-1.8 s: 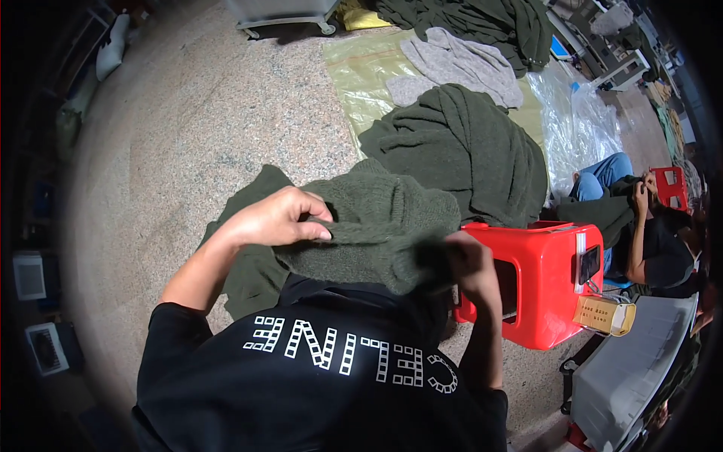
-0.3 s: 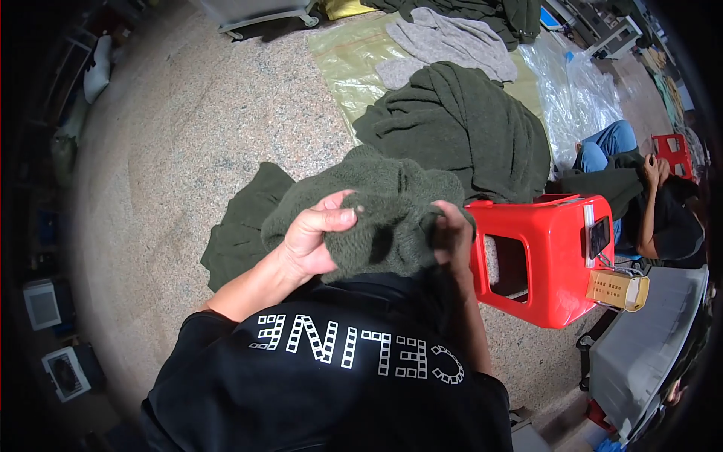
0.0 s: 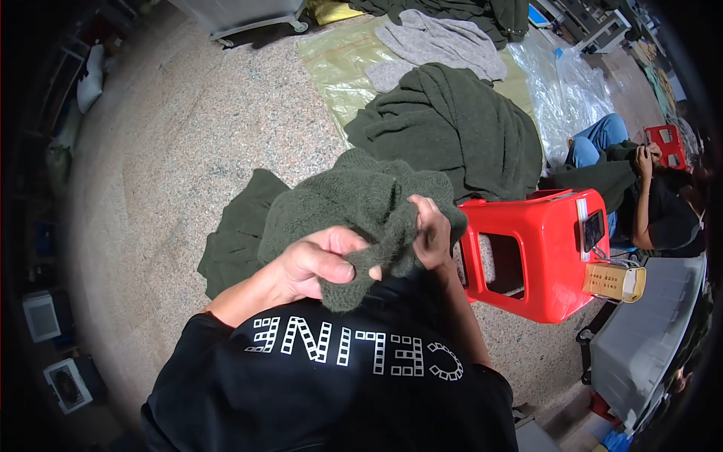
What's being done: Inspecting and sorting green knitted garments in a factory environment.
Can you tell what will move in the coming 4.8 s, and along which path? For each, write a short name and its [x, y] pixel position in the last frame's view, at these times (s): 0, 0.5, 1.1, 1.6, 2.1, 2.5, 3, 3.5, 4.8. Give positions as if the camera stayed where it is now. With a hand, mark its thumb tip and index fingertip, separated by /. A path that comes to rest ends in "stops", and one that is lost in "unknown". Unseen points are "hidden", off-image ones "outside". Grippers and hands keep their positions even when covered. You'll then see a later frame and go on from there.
dark green knitted cardigan: [359, 212] [370, 203] [363, 203] [359, 199] [350, 199] [365, 212] [370, 211] [361, 212] [355, 202]
left hand: [347, 273]/[376, 267] [376, 208]/[378, 204] [372, 221]/[376, 206] [350, 229]/[367, 224] [367, 227]/[375, 225] [327, 219]/[328, 208] [310, 205]/[329, 196] [317, 239]/[346, 231] [356, 226]/[366, 214]
right hand: [424, 225]/[415, 200] [404, 240]/[397, 222] [389, 233]/[387, 220] [387, 245]/[377, 223] [394, 234]/[392, 220] [433, 225]/[430, 220] [465, 218]/[454, 200] [446, 207]/[434, 193] [390, 237]/[382, 220]

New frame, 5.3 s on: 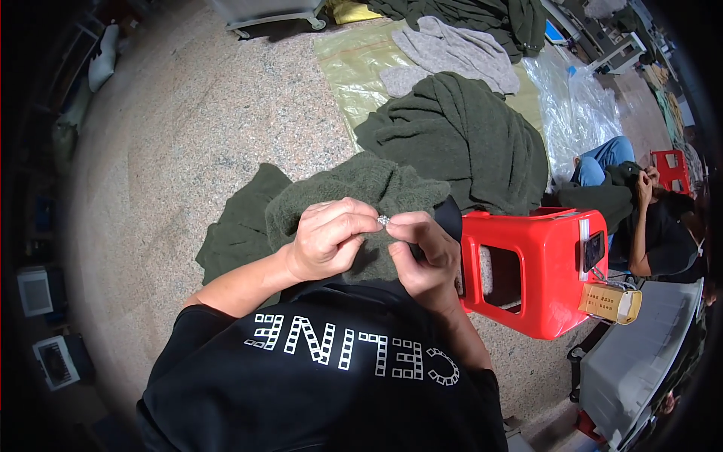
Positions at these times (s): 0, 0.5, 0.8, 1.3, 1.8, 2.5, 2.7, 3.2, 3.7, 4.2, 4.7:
dark green knitted cardigan: [359, 203] [370, 207] [368, 224] [263, 189] [261, 214] stops
dark green knitted cardigan: hidden hidden hidden hidden [471, 140] [478, 141] [495, 137] [444, 109] [415, 171] [404, 125] [451, 43]
left hand: [363, 230]/[375, 229] [347, 207]/[355, 205] [362, 200]/[368, 168] [75, 208]/[80, 202] [199, 289]/[194, 282] [217, 258]/[211, 241] [218, 253]/[213, 236] [315, 122]/[322, 83] [376, 179]/[376, 176] [355, 26]/[387, 32] unknown
right hand: [396, 243]/[393, 232] [381, 251]/[375, 243] [346, 285]/[336, 279] [469, 207]/[469, 200] [461, 192]/[463, 196] [500, 176]/[499, 187] [525, 154]/[520, 162] [367, 161]/[367, 149] [437, 170]/[446, 162] [410, 114]/[468, 34] unknown

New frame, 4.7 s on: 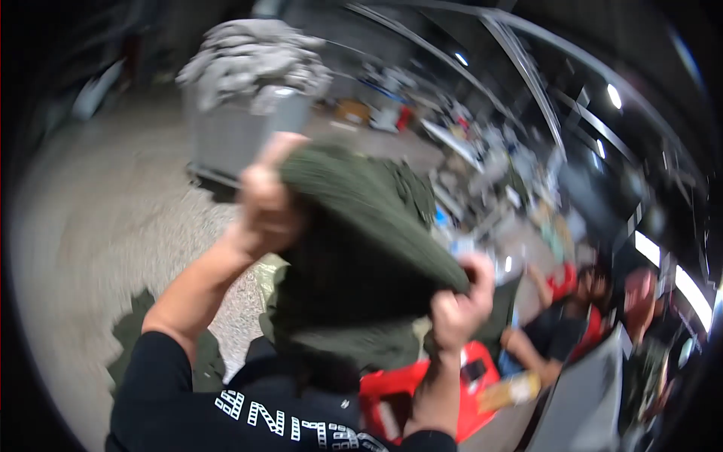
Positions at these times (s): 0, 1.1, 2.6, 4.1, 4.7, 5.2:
dark green knitted cardigan: [356, 254] [278, 361] [296, 361] [296, 361] [296, 366] [301, 367]
left hand: [310, 182]/[314, 161] [242, 347]/[246, 345] [327, 337]/[330, 336] [306, 347]/[319, 340] [310, 344]/[318, 334] [298, 321]/[301, 321]
right hand: [445, 292]/[455, 263] [416, 386]/[425, 376] [335, 358]/[335, 343] [327, 355]/[330, 344] [339, 351]/[341, 341] [354, 349]/[354, 339]

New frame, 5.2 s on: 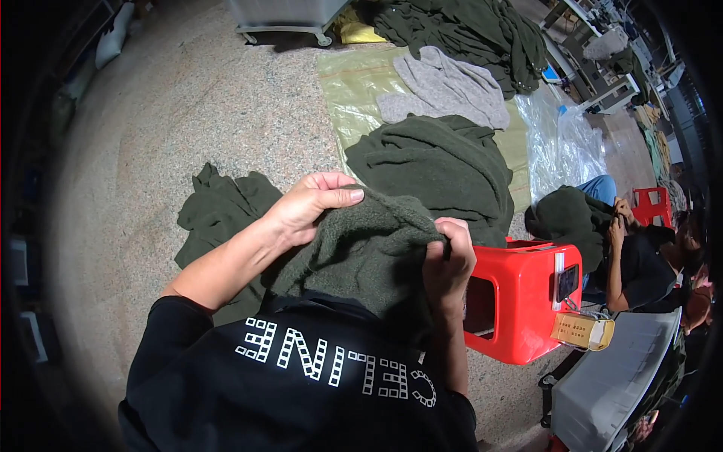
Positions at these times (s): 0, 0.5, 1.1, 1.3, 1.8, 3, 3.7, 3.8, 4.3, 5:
dark green knitted cardigan: [364, 254] [357, 241] [374, 253] [370, 254] [370, 248] [361, 236] [374, 248] [374, 247] [373, 249] [370, 236]
left hand: [359, 194]/[365, 192] [355, 283]/[384, 271] [363, 193]/[371, 192] [398, 228]/[400, 224] [398, 246]/[403, 236] [391, 256]/[402, 254] [363, 230]/[376, 220] [364, 228]/[377, 221] [374, 242]/[382, 234] [371, 285]/[394, 272]
right hand: [439, 240]/[442, 226] [427, 226]/[426, 216] [454, 259]/[453, 249] [408, 271]/[410, 254] [410, 263]/[412, 254] [423, 252]/[428, 242] [439, 249]/[444, 242] [442, 248]/[448, 243] [448, 245]/[456, 239] [424, 240]/[426, 226]

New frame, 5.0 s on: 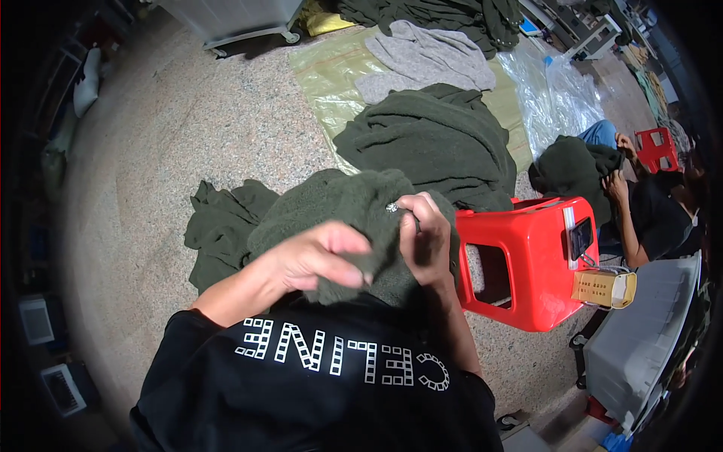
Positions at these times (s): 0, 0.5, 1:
dark green knitted cardigan: [348, 224] [368, 232] [349, 221]
left hand: [351, 275]/[375, 258] [320, 179]/[330, 173] [378, 229]/[383, 226]
right hand: [411, 218]/[409, 202] [454, 244]/[450, 220] [396, 244]/[391, 232]

